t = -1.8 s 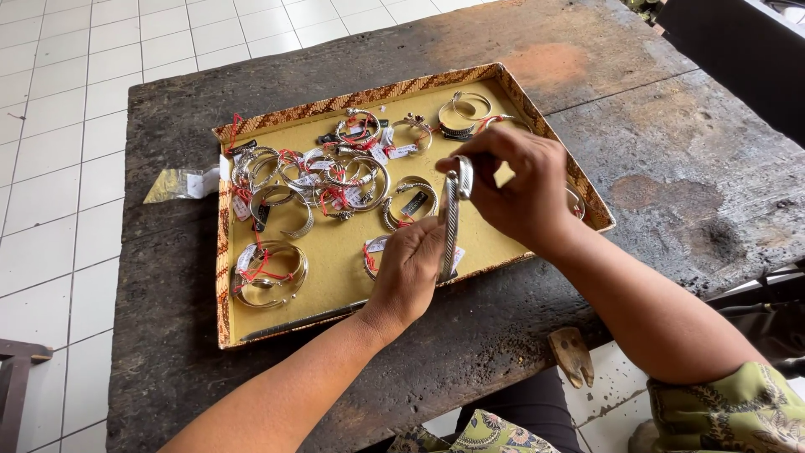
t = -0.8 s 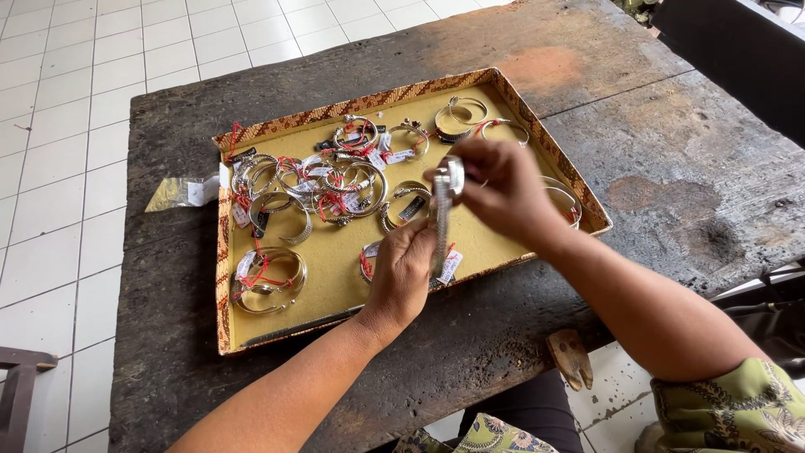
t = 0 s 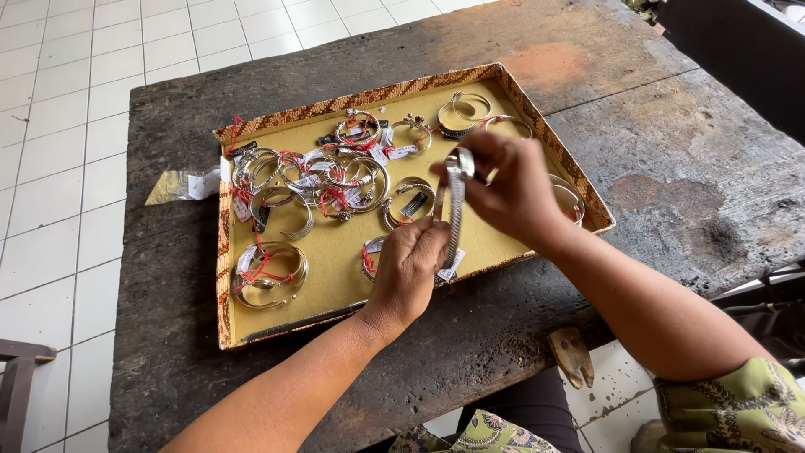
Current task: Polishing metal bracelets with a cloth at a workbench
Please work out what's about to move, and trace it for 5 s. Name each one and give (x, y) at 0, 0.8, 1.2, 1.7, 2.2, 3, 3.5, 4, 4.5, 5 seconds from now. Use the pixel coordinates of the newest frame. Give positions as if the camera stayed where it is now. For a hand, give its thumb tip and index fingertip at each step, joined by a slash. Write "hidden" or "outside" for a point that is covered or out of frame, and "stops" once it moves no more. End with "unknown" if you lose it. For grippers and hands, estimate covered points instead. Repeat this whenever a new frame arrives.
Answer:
patterned silver bangle: (453, 214) (444, 213) (450, 202) (448, 205) (437, 196) (410, 196) (415, 209) (398, 202) (388, 219) (373, 214)
maroon polishing cloth: (481, 169) (463, 177) (439, 178) (465, 182) (460, 183) (443, 188) (430, 192) (452, 228) (429, 273) (418, 172)
left hand: (445, 224)/(439, 263) (440, 215)/(451, 257) (438, 221)/(440, 255) (439, 217)/(441, 253) (447, 212)/(431, 152) (408, 209)/(411, 161) (412, 236)/(404, 161) (348, 193)/(361, 151) (367, 202)/(355, 146) (340, 193)/(333, 156)
right hand: (443, 172)/(447, 172) (428, 185)/(427, 193) (416, 200)/(423, 201) (418, 195)/(426, 198) (443, 194)/(457, 200) (419, 185)/(436, 192) (431, 180)/(424, 169) (437, 212)/(431, 220) (400, 263)/(411, 279) (418, 159)/(393, 155)

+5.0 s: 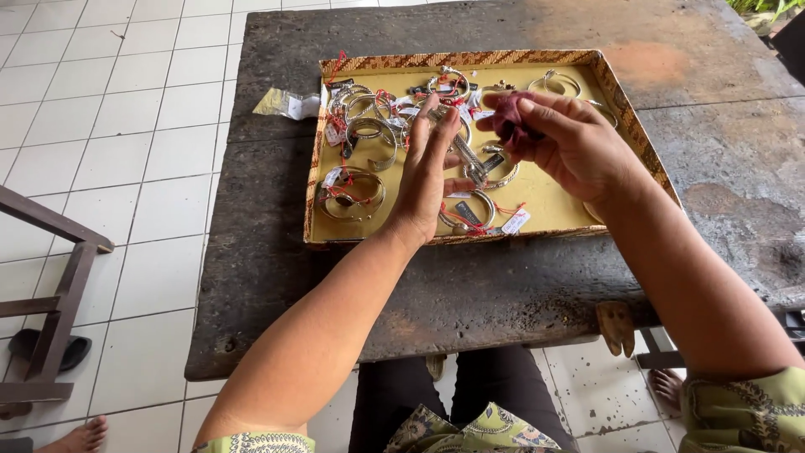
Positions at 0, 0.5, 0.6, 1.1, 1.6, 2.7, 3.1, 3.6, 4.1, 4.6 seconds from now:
patterned silver bangle: (463, 148) (466, 142) (464, 141) (531, 154) (519, 156) (545, 175) (538, 173) (541, 171) (527, 179) (528, 174)
maroon polishing cloth: (513, 118) (492, 156) (495, 159) (565, 135) hidden (560, 122) hidden hidden hidden hidden
left hand: (451, 112)/(434, 93) (452, 111)/(455, 103) (449, 115)/(458, 116) (505, 163)/(518, 174) (517, 176)/(531, 189) (530, 183)/(538, 200) (532, 184)/(536, 203) (527, 181)/(538, 199) (524, 181)/(530, 200) (506, 182)/(513, 202)
right hand: (518, 104)/(492, 99) (466, 154)/(467, 177) (474, 154)/(477, 179) (541, 105)/(547, 145) (510, 132)/(533, 157) (520, 139)/(533, 170) (512, 139)/(498, 158) (531, 114)/(518, 161) (524, 125)/(509, 158) (497, 155)/(500, 164)

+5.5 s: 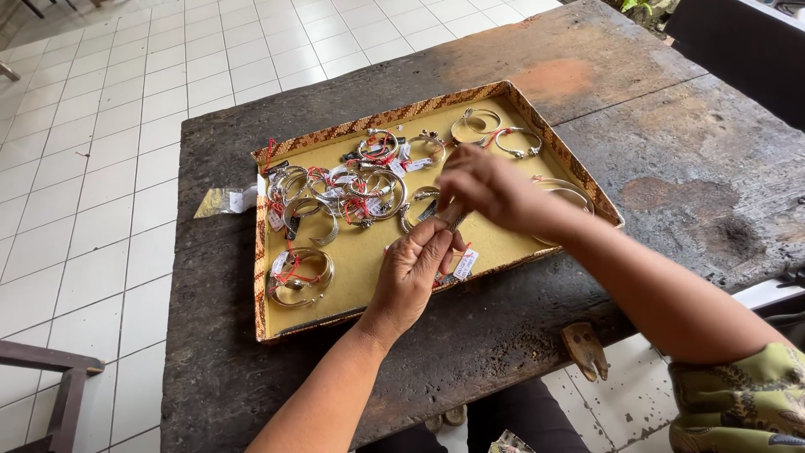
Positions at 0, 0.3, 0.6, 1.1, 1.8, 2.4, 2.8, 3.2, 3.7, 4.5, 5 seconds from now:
patterned silver bangle: (452, 216) (461, 209) hidden hidden hidden (461, 190) (456, 210) (449, 220) (463, 194) (454, 198) (389, 212)
maroon polishing cloth: hidden hidden hidden hidden hidden (471, 175) (473, 175) (476, 175) (478, 175) (471, 177) (446, 188)
left hand: (445, 231)/(460, 249) (447, 233)/(461, 251) (436, 237)/(444, 261) (437, 232)/(445, 256) (438, 230)/(452, 253) (443, 226)/(463, 246) (451, 233)/(464, 258) (449, 236)/(458, 261) (443, 231)/(462, 260) (421, 227)/(430, 264) (351, 205)/(357, 178)
right hand: (432, 183)/(452, 210) (444, 158)/(447, 201) (407, 228)/(417, 220) (415, 212)/(426, 217) (422, 204)/(431, 207) (459, 125)/(476, 179) (440, 167)/(430, 190) (434, 187)/(434, 198) (455, 133)/(474, 170) (462, 134)/(425, 176) (402, 231)/(416, 246)

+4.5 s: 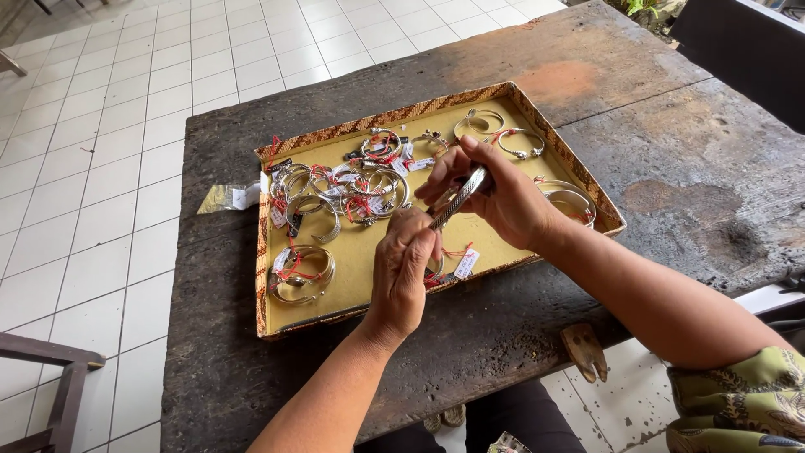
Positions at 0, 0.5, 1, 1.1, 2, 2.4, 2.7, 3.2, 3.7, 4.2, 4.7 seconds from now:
patterned silver bangle: (458, 199) (392, 212) (371, 209) (361, 208) (312, 203) (341, 216) (307, 207) (307, 201) (299, 209) hidden hidden
maroon polishing cloth: (475, 179) (449, 189) (425, 198) (399, 203) (330, 236) (311, 218) (326, 226) (317, 226) (309, 242) (322, 198) (324, 203)
left hand: (424, 227)/(432, 264) (355, 204)/(361, 177) (328, 181)/(355, 163) (315, 176)/(343, 160) (266, 178)/(306, 172) (311, 186)/(336, 172) (268, 188)/(297, 182) (269, 181)/(296, 177) (253, 185)/(295, 195) (304, 177)/(340, 169) (279, 193)/(311, 185)
right hand: (467, 135)/(429, 176) (405, 231)/(419, 246) (416, 156)/(421, 191) (388, 163)/(391, 189) (327, 243)/(327, 232) (306, 222)/(308, 218) (314, 240)/(320, 229) (306, 238)/(315, 228) (309, 239)/(288, 231) (317, 214)/(327, 206) (308, 220)/(320, 211)

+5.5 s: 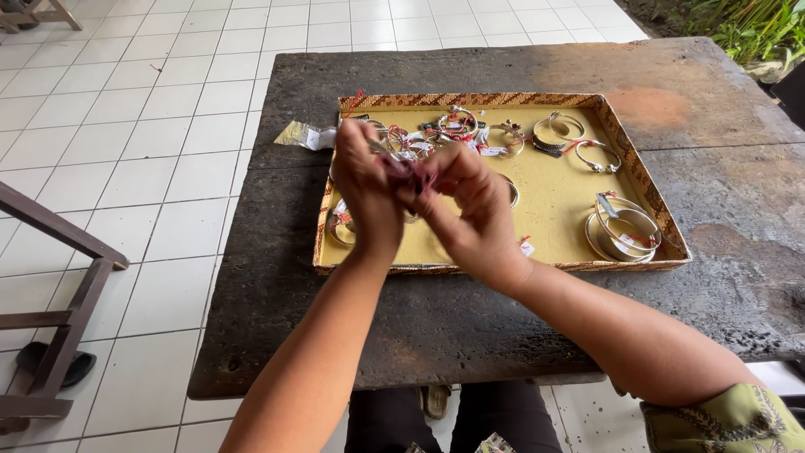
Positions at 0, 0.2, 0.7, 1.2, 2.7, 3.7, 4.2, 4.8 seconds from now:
patterned silver bangle: (391, 161) (367, 163) hidden hidden (421, 222) (354, 187) (429, 217) (419, 218)
maroon polishing cloth: (413, 177) (397, 200) (418, 160) (424, 146) (416, 158) (388, 224) (419, 159) (413, 165)
left hand: (353, 130)/(376, 146) (332, 121)/(354, 137) (372, 128)/(397, 157) (404, 147)/(419, 161) (379, 147)/(399, 163) (309, 99)/(349, 135) (402, 141)/(410, 153) (398, 142)/(400, 157)
right hand: (400, 193)/(417, 182) (395, 205)/(403, 195) (410, 176)/(424, 169) (413, 161)/(423, 159) (403, 176)/(409, 170) (385, 234)/(392, 228) (407, 171)/(421, 166) (402, 180)/(413, 176)

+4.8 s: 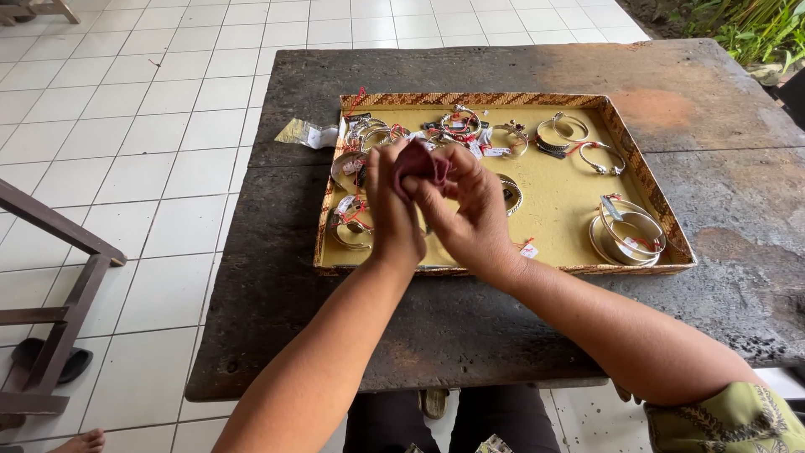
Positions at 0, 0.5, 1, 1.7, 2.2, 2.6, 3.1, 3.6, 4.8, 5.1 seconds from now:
patterned silver bangle: (423, 220) (430, 222) (415, 216) (416, 183) (417, 158) (449, 159) (484, 147) (458, 156) (452, 160) (473, 148)
maroon polishing cloth: (418, 166) (417, 166) (414, 172) (423, 163) (455, 126) (470, 115) (495, 115) hidden hidden (487, 122)
left hand: (402, 143)/(403, 157) (397, 149)/(402, 160) (389, 143)/(392, 162) (397, 144)/(403, 164) (377, 121)/(386, 155) (442, 144)/(462, 153) (473, 173)/(489, 194) (452, 162)/(466, 182) (446, 169)/(447, 196) (458, 174)/(453, 210)
right hand: (406, 181)/(417, 178) (406, 181)/(422, 175) (403, 189)/(412, 179) (408, 179)/(419, 172) (446, 138)/(448, 125) (472, 125)/(454, 111) (474, 123)/(467, 120) (455, 141)/(453, 134) (452, 140)/(444, 134) (454, 127)/(444, 124)

